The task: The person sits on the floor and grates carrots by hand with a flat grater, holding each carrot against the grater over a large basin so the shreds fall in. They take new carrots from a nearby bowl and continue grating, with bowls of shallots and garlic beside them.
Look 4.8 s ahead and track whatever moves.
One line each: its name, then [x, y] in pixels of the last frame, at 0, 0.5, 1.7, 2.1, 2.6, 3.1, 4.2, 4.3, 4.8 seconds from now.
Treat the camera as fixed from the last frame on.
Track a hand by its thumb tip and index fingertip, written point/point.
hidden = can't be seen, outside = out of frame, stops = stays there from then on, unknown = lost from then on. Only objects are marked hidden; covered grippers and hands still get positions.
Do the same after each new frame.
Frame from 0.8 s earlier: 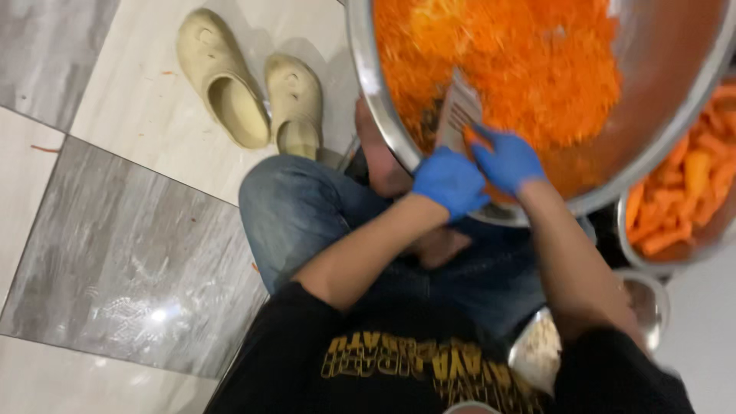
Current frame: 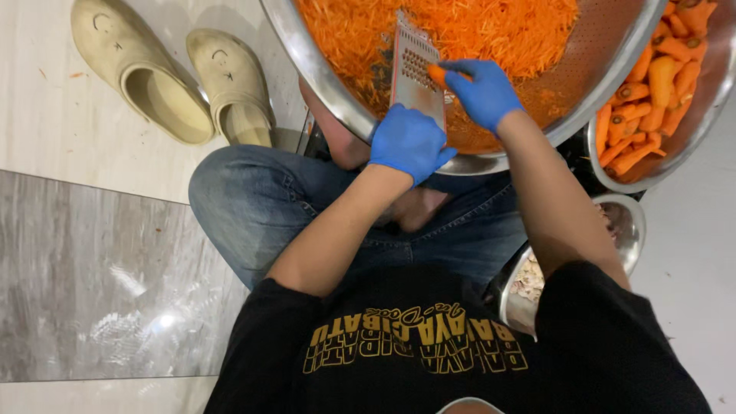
carrot piece: [437, 75] [434, 64] [448, 76] [427, 73] [427, 63] hidden hidden hidden [401, 72]
left hand: [451, 156]/[430, 152] [450, 159]/[428, 154] [448, 153]/[424, 148] [446, 155]/[424, 150] [444, 158]/[422, 154] [430, 152]/[403, 145] [441, 142]/[422, 138] [443, 141]/[425, 132] [441, 147]/[420, 140]
right hand: [445, 79]/[441, 66] [435, 70]/[439, 57] [448, 79]/[467, 75] [424, 72]/[440, 74] [421, 62]/[432, 65] [405, 56]/[414, 53] [404, 70]/[404, 57] [402, 78]/[407, 73] [403, 75]/[409, 76]

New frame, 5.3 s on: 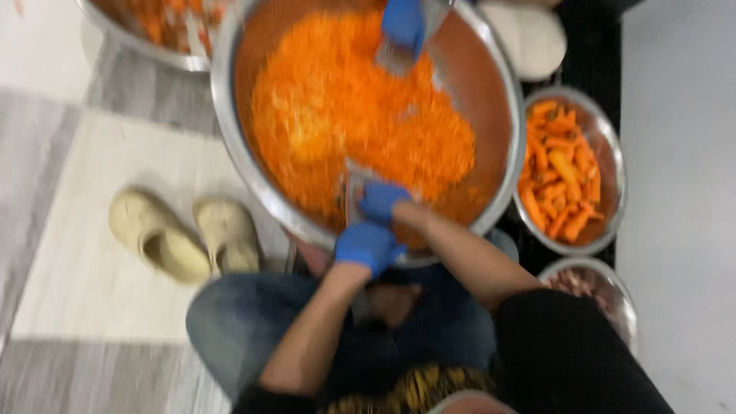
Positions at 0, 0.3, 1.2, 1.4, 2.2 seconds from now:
carrot piece: hidden hidden [371, 185] [377, 191] [402, 219]
flat metal grater: [358, 195] [362, 190] [360, 189] [361, 191] [375, 202]
left hand: [405, 251]/[388, 251] [408, 246]/[392, 245] [412, 242]/[397, 238] [418, 253]/[404, 250] [425, 263]/[409, 257]
right hand: [359, 196]/[368, 198] [368, 196]/[380, 192] [369, 184]/[381, 183] [377, 194]/[393, 198] [404, 210]/[413, 210]

